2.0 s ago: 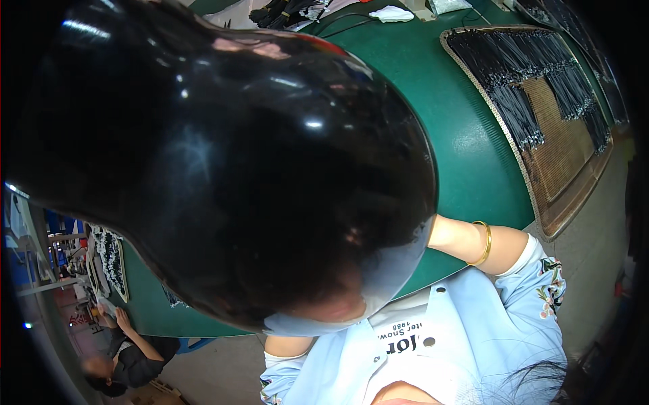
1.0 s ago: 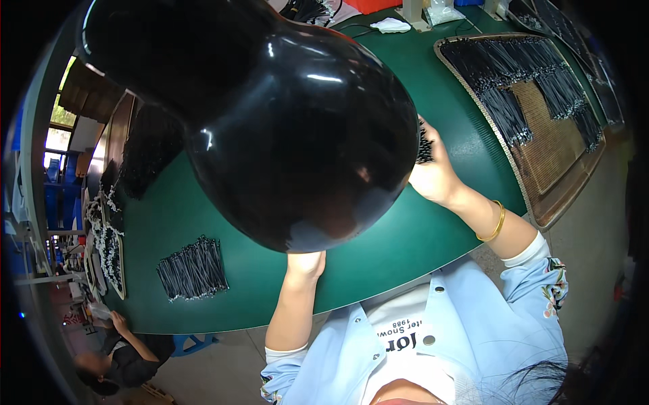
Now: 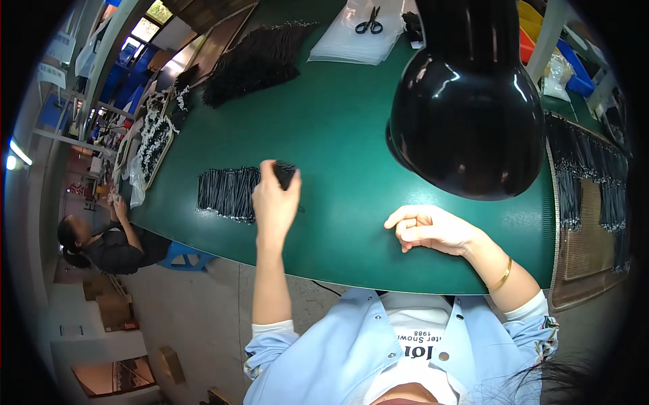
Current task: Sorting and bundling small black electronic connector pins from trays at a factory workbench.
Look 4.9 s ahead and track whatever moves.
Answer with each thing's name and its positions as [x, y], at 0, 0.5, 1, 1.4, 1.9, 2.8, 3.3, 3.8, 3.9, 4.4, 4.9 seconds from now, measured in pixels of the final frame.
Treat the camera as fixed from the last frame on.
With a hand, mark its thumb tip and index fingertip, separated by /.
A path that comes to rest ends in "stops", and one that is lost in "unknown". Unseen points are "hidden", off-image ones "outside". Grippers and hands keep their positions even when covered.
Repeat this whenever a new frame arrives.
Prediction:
bundle of black connector pins: [569, 200] [569, 200] [569, 200] [569, 200] [567, 198] [592, 195] [448, 185] [451, 187] [452, 187] [454, 189] hidden
left hand: [298, 170]/[281, 163] [302, 179]/[265, 164] [360, 176]/[342, 145] [386, 188]/[383, 162] [387, 195]/[386, 170] [395, 200]/[396, 179] [399, 188]/[391, 159] [445, 198]/[456, 177] [438, 195]/[447, 176] [438, 188]/[437, 164] [439, 214]/[443, 212]
right hand: [404, 237]/[389, 229] [405, 232]/[388, 224] [415, 222]/[401, 213] [582, 180]/[583, 181] [557, 193]/[574, 181] [577, 187]/[575, 182] [413, 185]/[424, 174] [405, 207]/[403, 186] [404, 206]/[403, 189] [418, 186]/[413, 187] [438, 173]/[416, 173]

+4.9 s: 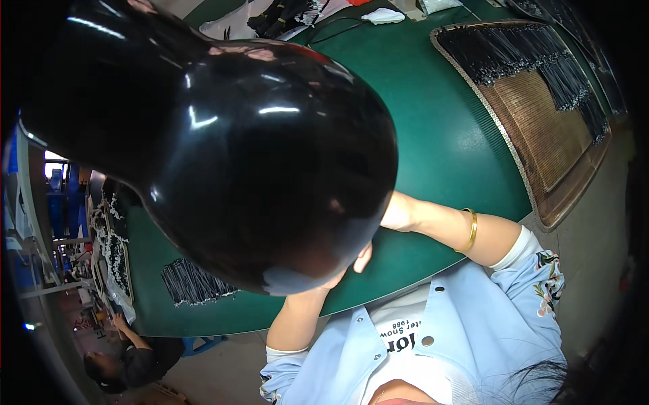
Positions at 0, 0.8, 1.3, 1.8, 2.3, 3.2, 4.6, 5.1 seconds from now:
left hand: [358, 221]/[365, 212] [323, 217]/[340, 201] [339, 225]/[356, 206] [341, 224]/[364, 213] [331, 216]/[321, 179] [326, 213]/[344, 200] [325, 238]/[315, 212] [375, 247]/[372, 217]
right hand: [323, 192]/[307, 200] [336, 194]/[314, 175] [333, 211]/[317, 194] [337, 200]/[329, 193] [321, 216]/[308, 188] [340, 185]/[322, 200] [335, 217]/[337, 213] [359, 280]/[350, 267]

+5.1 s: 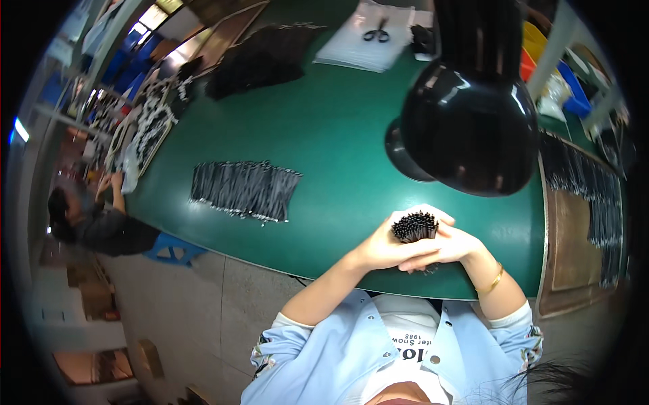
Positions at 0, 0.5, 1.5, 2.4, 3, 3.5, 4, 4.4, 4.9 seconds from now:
bundle of black connector pins: [415, 229] [214, 166] hidden hidden hidden hidden hidden hidden hidden
bundle of black connector pins: [604, 221] [604, 221] [604, 221] [600, 214] [593, 220] [590, 225] [559, 221] [518, 217] [435, 208]
left hand: [435, 243]/[444, 220] [227, 157]/[220, 169] [362, 178]/[360, 163] [344, 163]/[342, 159] [340, 157]/[338, 158] [372, 173]/[372, 171] [418, 209]/[430, 192] [413, 220]/[421, 192] [430, 234]/[429, 224]
right hand: [401, 266]/[396, 253] [397, 256]/[383, 243] [519, 180]/[515, 163] [587, 217]/[593, 219] [586, 226]/[591, 227] [581, 210]/[576, 200] [376, 221]/[374, 206] [372, 227]/[371, 208] [423, 180]/[409, 179]

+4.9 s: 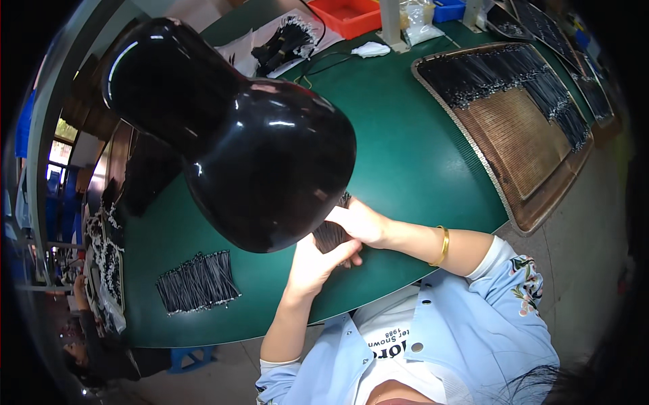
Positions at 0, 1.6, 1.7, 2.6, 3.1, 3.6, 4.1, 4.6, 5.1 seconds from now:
bundle of black connector pins: [332, 229] hidden hidden hidden hidden hidden hidden hidden [246, 252]
left hand: [357, 241]/[352, 231] [324, 239]/[338, 227] [325, 238]/[339, 226] [317, 224]/[302, 204] [319, 236]/[325, 226] [316, 230]/[340, 222] [329, 236]/[349, 234] [332, 238]/[362, 240] [289, 248]/[293, 248]
right hand: [309, 208]/[302, 210] [324, 217]/[306, 199] [324, 217]/[306, 200] [317, 268]/[304, 195] [327, 191]/[306, 213] [327, 207]/[314, 219] [316, 223]/[313, 219] [327, 224]/[310, 236] [336, 205]/[313, 207]

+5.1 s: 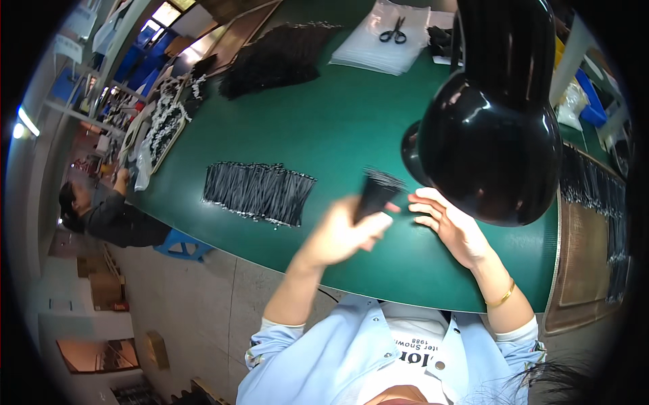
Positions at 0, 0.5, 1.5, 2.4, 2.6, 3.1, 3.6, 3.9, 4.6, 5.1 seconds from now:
bundle of black connector pins: [375, 197] [223, 183] hidden hidden hidden hidden hidden hidden hidden hidden
bundle of black connector pins: hidden hidden [591, 183] [594, 179] [601, 190] [533, 182] [484, 211] [453, 226] [450, 218] [439, 225]
few loose black connector pins: hidden hidden hidden hidden hidden hidden hidden [383, 249] [370, 234] [398, 208]
left hand: [387, 216]/[387, 219] [239, 177]/[220, 189] [369, 188]/[366, 175] [369, 184]/[368, 173] [368, 186]/[366, 174] [427, 229]/[428, 194] [441, 222]/[449, 195] [388, 223]/[378, 212] [355, 246]/[351, 245] [390, 222]/[386, 222]
right hand: [449, 206]/[420, 194] [443, 207]/[420, 198] [584, 184]/[597, 189] [588, 180]/[592, 180] [597, 186]/[600, 190] [509, 194]/[508, 198] [406, 224]/[403, 210] [450, 186]/[450, 182] [442, 193]/[433, 192] [431, 203]/[412, 192]

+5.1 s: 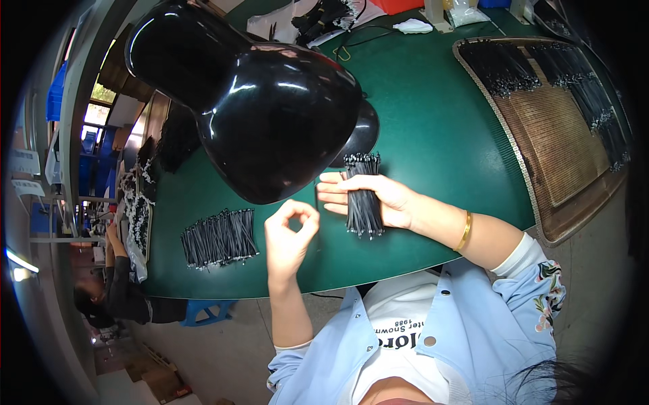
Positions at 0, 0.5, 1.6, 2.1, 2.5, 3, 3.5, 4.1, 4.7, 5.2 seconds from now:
left hand: [318, 215]/[314, 217] [377, 202]/[357, 153] [343, 197]/[359, 190] [339, 199]/[352, 186] [340, 198]/[360, 190] [340, 199]/[363, 192] [343, 208]/[376, 217] [361, 201]/[346, 171] [340, 201]/[354, 194] [355, 206]/[376, 200]
right hand: [341, 181]/[324, 180] [341, 218]/[333, 196] [348, 177]/[335, 157] [357, 163]/[336, 141] [342, 185]/[333, 158] [345, 185]/[341, 170] [346, 196]/[320, 194] [349, 172]/[339, 169] [353, 164]/[341, 169] [350, 169]/[337, 161]

